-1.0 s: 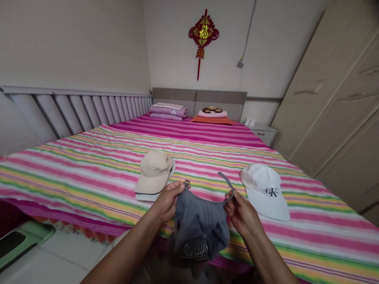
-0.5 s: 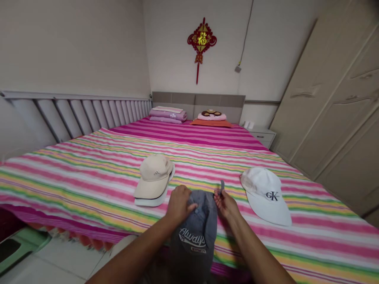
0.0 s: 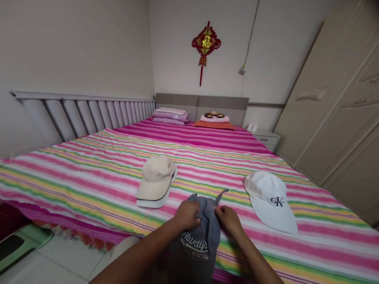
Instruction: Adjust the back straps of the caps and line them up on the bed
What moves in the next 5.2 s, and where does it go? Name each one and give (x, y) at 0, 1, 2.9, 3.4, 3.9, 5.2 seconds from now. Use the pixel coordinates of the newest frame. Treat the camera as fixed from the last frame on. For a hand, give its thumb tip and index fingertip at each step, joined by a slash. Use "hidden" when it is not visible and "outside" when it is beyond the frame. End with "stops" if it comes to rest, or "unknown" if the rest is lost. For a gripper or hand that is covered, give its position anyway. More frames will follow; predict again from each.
gray Always baseball cap: (197, 235) (169, 228) (155, 175) stops
white CK baseball cap: (271, 200) (271, 200) (269, 195) (236, 184) (220, 241) (203, 252)
left hand: (198, 221)/(200, 215) (152, 228)/(155, 229) unknown
right hand: (214, 209)/(219, 215) (191, 193)/(195, 193) (285, 215)/(290, 223) (254, 208)/(250, 202) (253, 229)/(233, 226) unknown

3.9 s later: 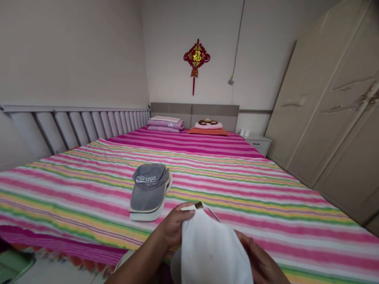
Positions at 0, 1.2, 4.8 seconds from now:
white CK baseball cap: (213, 252) (194, 271) (147, 186)
left hand: (195, 214)/(200, 209) (181, 205)/(180, 205) (141, 189)/(146, 187)

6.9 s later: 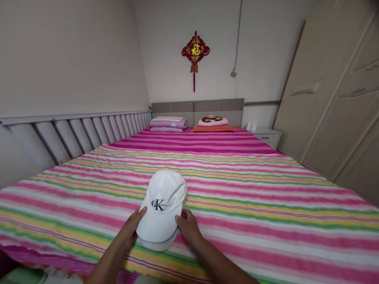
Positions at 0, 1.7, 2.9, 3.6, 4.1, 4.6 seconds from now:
right hand: (175, 218)/(178, 212) (174, 251)/(170, 236) outside/(205, 265) outside/(211, 279) (283, 263)/outside (310, 258)/(278, 266)

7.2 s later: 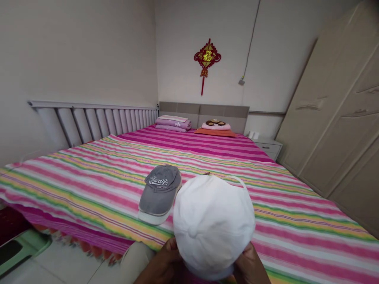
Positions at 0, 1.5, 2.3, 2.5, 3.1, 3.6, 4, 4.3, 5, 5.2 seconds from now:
white CK baseball cap: (213, 226) (217, 266) (203, 276) (204, 279) (195, 281) (195, 281) outside outside stops
left hand: (187, 250)/(188, 237) (196, 218)/(199, 216) (212, 221)/(208, 219) (213, 224)/(215, 216) (215, 239)/(219, 229) (215, 244)/(216, 230) (202, 221)/(206, 218) (204, 222)/(207, 219) (210, 235)/(210, 223) (207, 231)/(207, 221)
right hand: (227, 248)/(219, 231) (261, 259)/(251, 255) (249, 239)/(240, 235) (241, 233)/(236, 247) (220, 223)/(223, 234) (220, 227)/(228, 245) (227, 221)/(225, 244) (218, 228)/(220, 257) (215, 229)/(211, 253) (215, 234)/(217, 246)

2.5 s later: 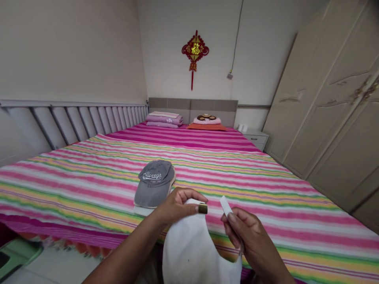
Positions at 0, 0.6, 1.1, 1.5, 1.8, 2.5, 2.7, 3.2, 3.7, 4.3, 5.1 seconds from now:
white CK baseball cap: (195, 252) (188, 256) (188, 256) (190, 258) (190, 260) (190, 262) (191, 262) (191, 264) (202, 267) (207, 269) (210, 269)
left hand: (203, 207)/(205, 201) (205, 220)/(209, 211) (206, 224)/(206, 212) (193, 206)/(197, 203) (194, 206)/(198, 204) (200, 216)/(201, 207) (198, 213)/(198, 206) (197, 214)/(199, 207) (202, 221)/(203, 210) (206, 215)/(206, 214) (205, 221)/(202, 224)
right hand: (227, 212)/(224, 224) (209, 205)/(213, 215) (209, 209)/(217, 224) (215, 203)/(214, 223) (208, 210)/(210, 234) (204, 211)/(202, 232) (205, 216)/(207, 226) (209, 211)/(205, 226) (205, 215)/(212, 225) (210, 211)/(214, 225) (210, 218)/(213, 213)

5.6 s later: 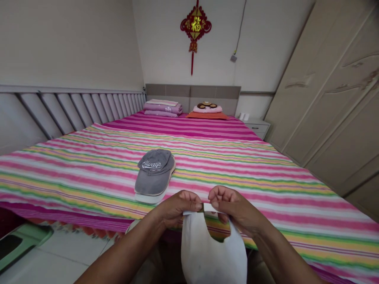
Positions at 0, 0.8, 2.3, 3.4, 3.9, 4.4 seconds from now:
white CK baseball cap: (211, 252) (208, 239) (223, 218) (223, 216) (235, 218) (237, 217)
left hand: (201, 206)/(199, 209) (192, 187)/(191, 189) (195, 195)/(203, 196) (198, 188)/(206, 188) (209, 185)/(226, 189) (208, 184)/(228, 186)
right hand: (212, 202)/(211, 200) (241, 219)/(223, 215) (263, 203)/(240, 209) (249, 228)/(237, 219) (257, 230)/(244, 227) (262, 233)/(245, 224)

